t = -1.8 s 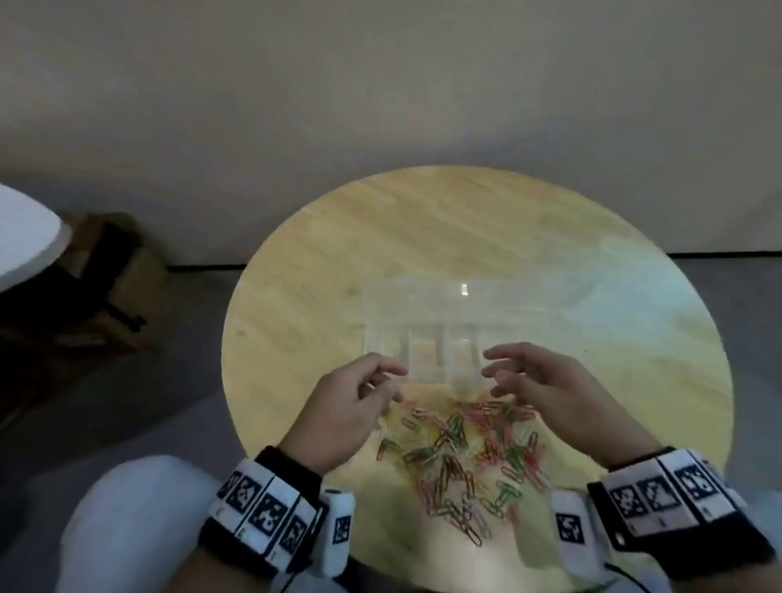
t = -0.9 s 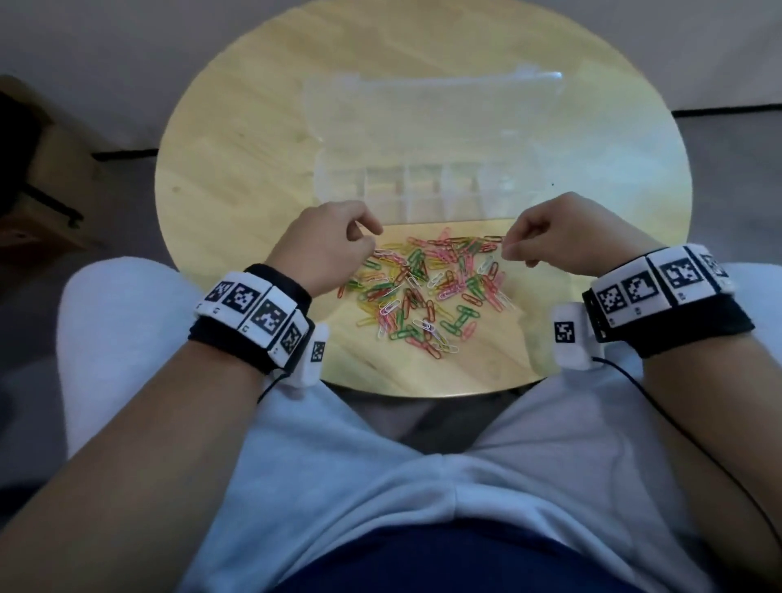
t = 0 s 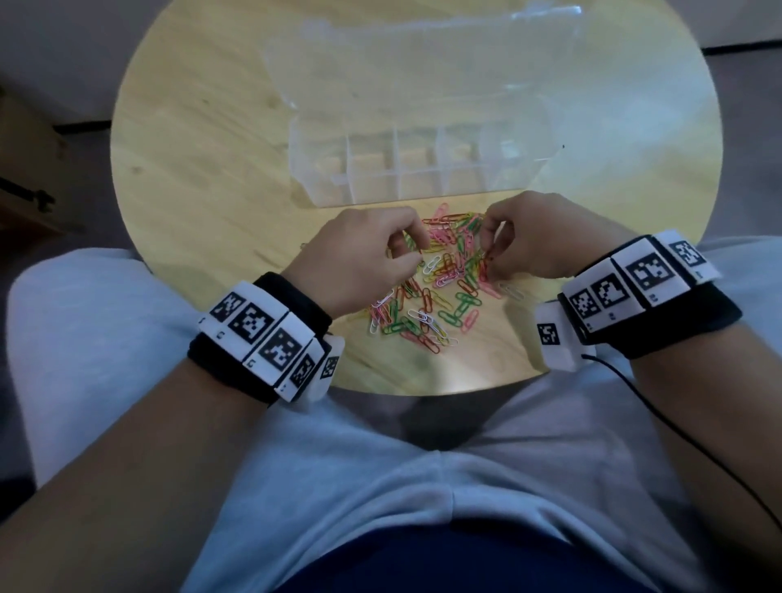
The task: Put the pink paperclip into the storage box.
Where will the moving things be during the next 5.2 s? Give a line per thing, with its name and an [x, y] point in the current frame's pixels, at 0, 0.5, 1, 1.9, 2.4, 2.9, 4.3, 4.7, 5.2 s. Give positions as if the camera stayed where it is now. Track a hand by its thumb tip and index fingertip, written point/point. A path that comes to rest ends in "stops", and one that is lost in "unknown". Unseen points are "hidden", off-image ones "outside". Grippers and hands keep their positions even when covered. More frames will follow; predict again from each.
pink paperclip: hidden hidden hidden hidden [532, 233] hidden hidden hidden [414, 177]
left hand: [416, 254]/[426, 249] [448, 235]/[461, 225] [436, 237]/[440, 238] [454, 226]/[437, 245] [456, 251]/[452, 246] [460, 255]/[448, 251] [406, 171]/[395, 185] [373, 154]/[402, 164] [419, 112]/[395, 116]
right hand: [492, 274]/[488, 254] [525, 228]/[507, 226] [474, 243]/[468, 234] [504, 220]/[487, 208] [513, 221]/[517, 240] [497, 221]/[492, 239] [482, 212]/[464, 198] [435, 119]/[408, 100] [502, 174]/[472, 143]

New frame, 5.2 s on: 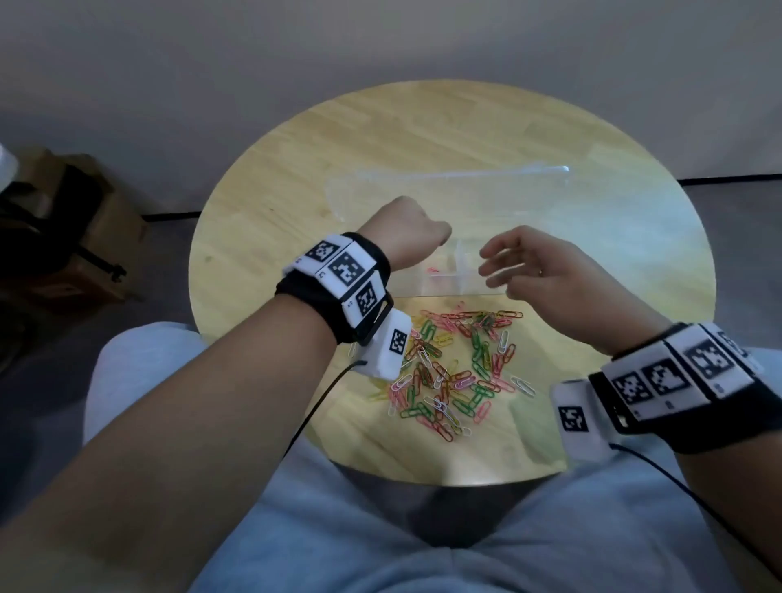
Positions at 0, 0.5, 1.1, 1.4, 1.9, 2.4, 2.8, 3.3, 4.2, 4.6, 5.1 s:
left hand: [442, 233]/[422, 236] [448, 221]/[453, 210] [414, 346]/[419, 342] [438, 379]/[441, 375] [445, 367]/[449, 360] [440, 361]/[442, 364] [436, 339]/[446, 345] [449, 376]/[449, 366] [442, 347]/[420, 364] [453, 344]/[421, 366] [448, 356]/[420, 379]
right hand: [509, 284]/[483, 260] [517, 328]/[502, 319] [472, 390]/[471, 376] [458, 374]/[457, 367] [470, 386]/[472, 386] [495, 349]/[474, 338] [533, 333]/[527, 351] [505, 361]/[491, 354] [496, 358]/[503, 360] [496, 367]/[504, 366] [507, 343]/[524, 353]

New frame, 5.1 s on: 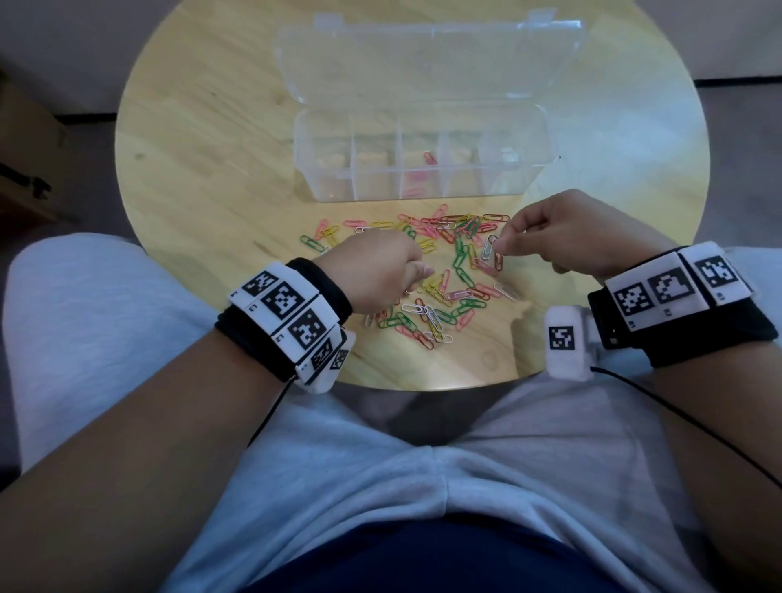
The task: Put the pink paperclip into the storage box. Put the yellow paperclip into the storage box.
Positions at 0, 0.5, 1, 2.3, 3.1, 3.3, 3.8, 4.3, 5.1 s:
red paperclip: [499, 248] [548, 218] hidden hidden [471, 155] stops
left hand: [430, 262]/[400, 288] [421, 231]/[423, 255] [440, 199]/[434, 236] [493, 120]/[515, 105] [429, 282]/[438, 263] [423, 275]/[435, 264] [423, 278]/[440, 263] [423, 265]/[436, 256] [403, 212]/[389, 234]
right hand: [494, 246]/[512, 256] [542, 211]/[550, 191] [528, 134]/[522, 126] [545, 198]/[526, 195] [441, 285]/[438, 271] [436, 289]/[439, 268] [446, 281]/[449, 272] [449, 274]/[464, 271] [460, 255]/[462, 256]

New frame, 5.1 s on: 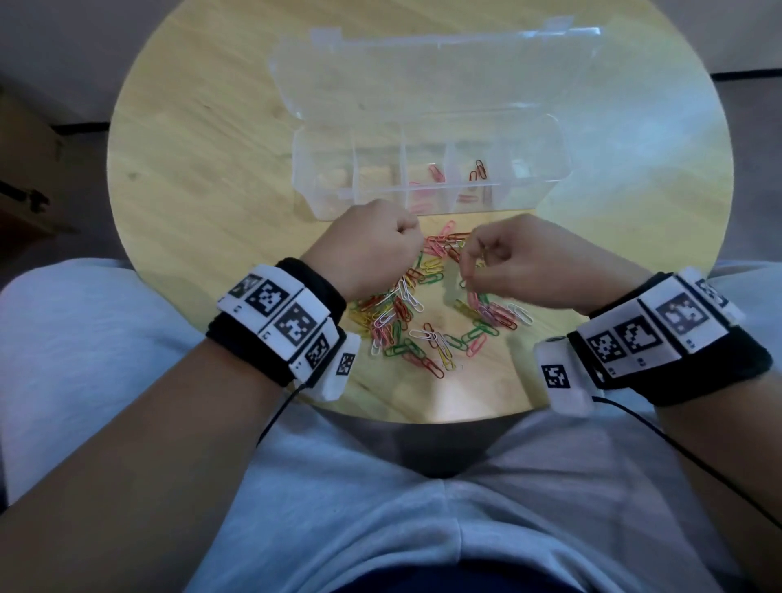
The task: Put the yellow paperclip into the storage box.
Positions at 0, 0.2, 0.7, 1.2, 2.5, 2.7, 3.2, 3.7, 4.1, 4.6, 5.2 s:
yellow paperclip: hidden hidden hidden hidden hidden [409, 228] hidden hidden hidden hidden [393, 175]
left hand: [410, 234]/[396, 258] [422, 264]/[447, 256] [430, 273]/[437, 260] [423, 278]/[420, 270] [422, 225]/[405, 246] [417, 217]/[409, 226] [338, 182]/[330, 174] [347, 186]/[361, 213] [390, 145]/[388, 150] [409, 151]/[409, 112] [402, 288]/[402, 281]
right hand: [472, 280]/[474, 280] [457, 314]/[469, 303] [459, 313]/[462, 297] [449, 319]/[466, 308] [479, 254]/[491, 263] [497, 255]/[500, 238] [414, 210]/[413, 221] [382, 142]/[357, 125] [463, 189]/[435, 155] [499, 239]/[474, 225] [435, 290]/[434, 289]

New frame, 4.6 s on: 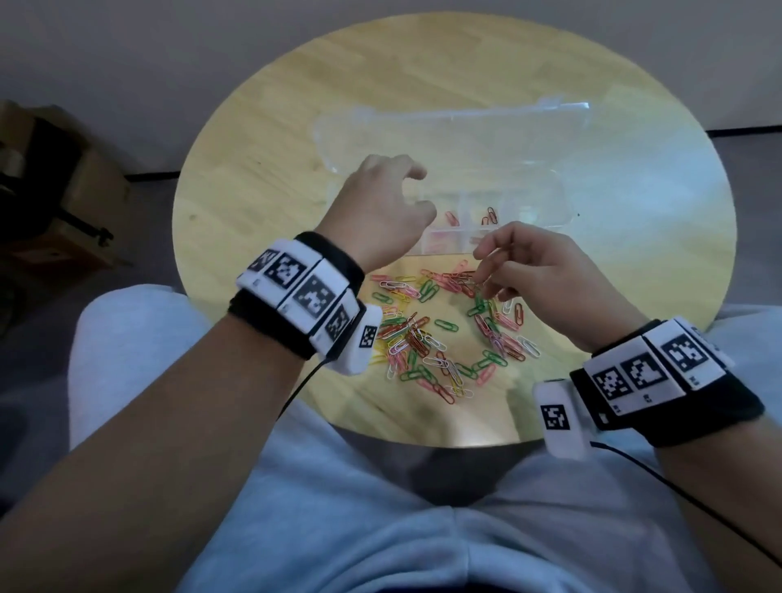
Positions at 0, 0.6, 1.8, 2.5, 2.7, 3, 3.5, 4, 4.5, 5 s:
green paperclip: [446, 325] [443, 323] hidden hidden hidden hidden hidden [510, 284] hidden hidden
left hand: [423, 200]/[425, 168] [415, 316]/[416, 310] [428, 294]/[435, 287] [421, 271]/[423, 266] [421, 271]/[444, 254] [426, 265]/[420, 280] [423, 274]/[430, 280] [427, 295]/[425, 284] [434, 266]/[414, 285] [434, 294]/[434, 301]
right hand: [503, 275]/[479, 262] [446, 320]/[445, 319] [518, 281]/[505, 301] [481, 316]/[476, 310] [484, 312]/[483, 313] [484, 315]/[478, 313] [502, 262]/[500, 281] [499, 271]/[513, 279] [473, 264]/[495, 277] [495, 254]/[499, 281]

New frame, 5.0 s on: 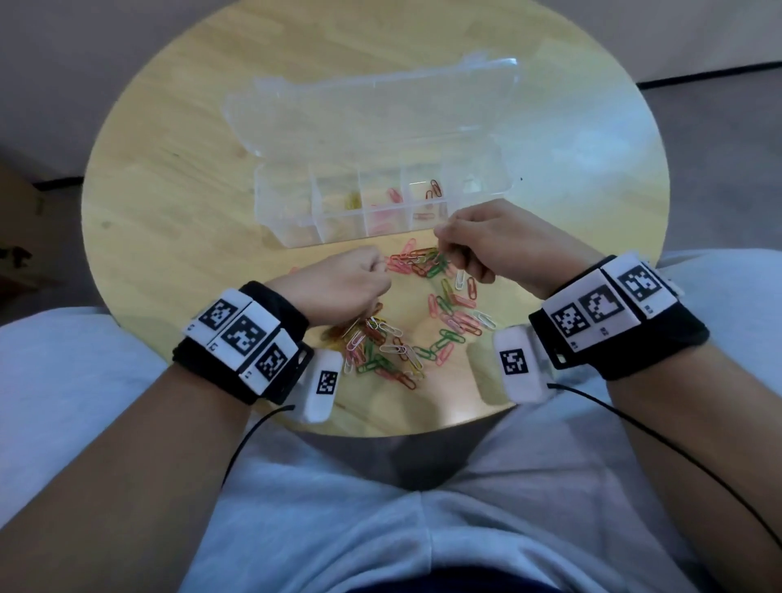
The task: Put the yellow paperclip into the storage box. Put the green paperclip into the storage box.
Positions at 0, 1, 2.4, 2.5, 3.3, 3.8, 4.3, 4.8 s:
white paperclip: hidden hidden hidden hidden hidden [478, 319] [457, 296] [427, 310]
left hand: [382, 279]/[382, 287] [450, 170]/[485, 198] [380, 315]/[384, 308] [384, 318]/[390, 311] [416, 347]/[433, 337] [390, 347]/[393, 340] [396, 335]/[386, 334] [369, 295]/[374, 310]
right hand: [439, 230]/[446, 258] [563, 97]/[552, 96] [443, 295]/[440, 298] [441, 302]/[440, 299] [464, 317]/[471, 306] [475, 332]/[490, 320] [467, 303]/[479, 307] [427, 333]/[426, 325]

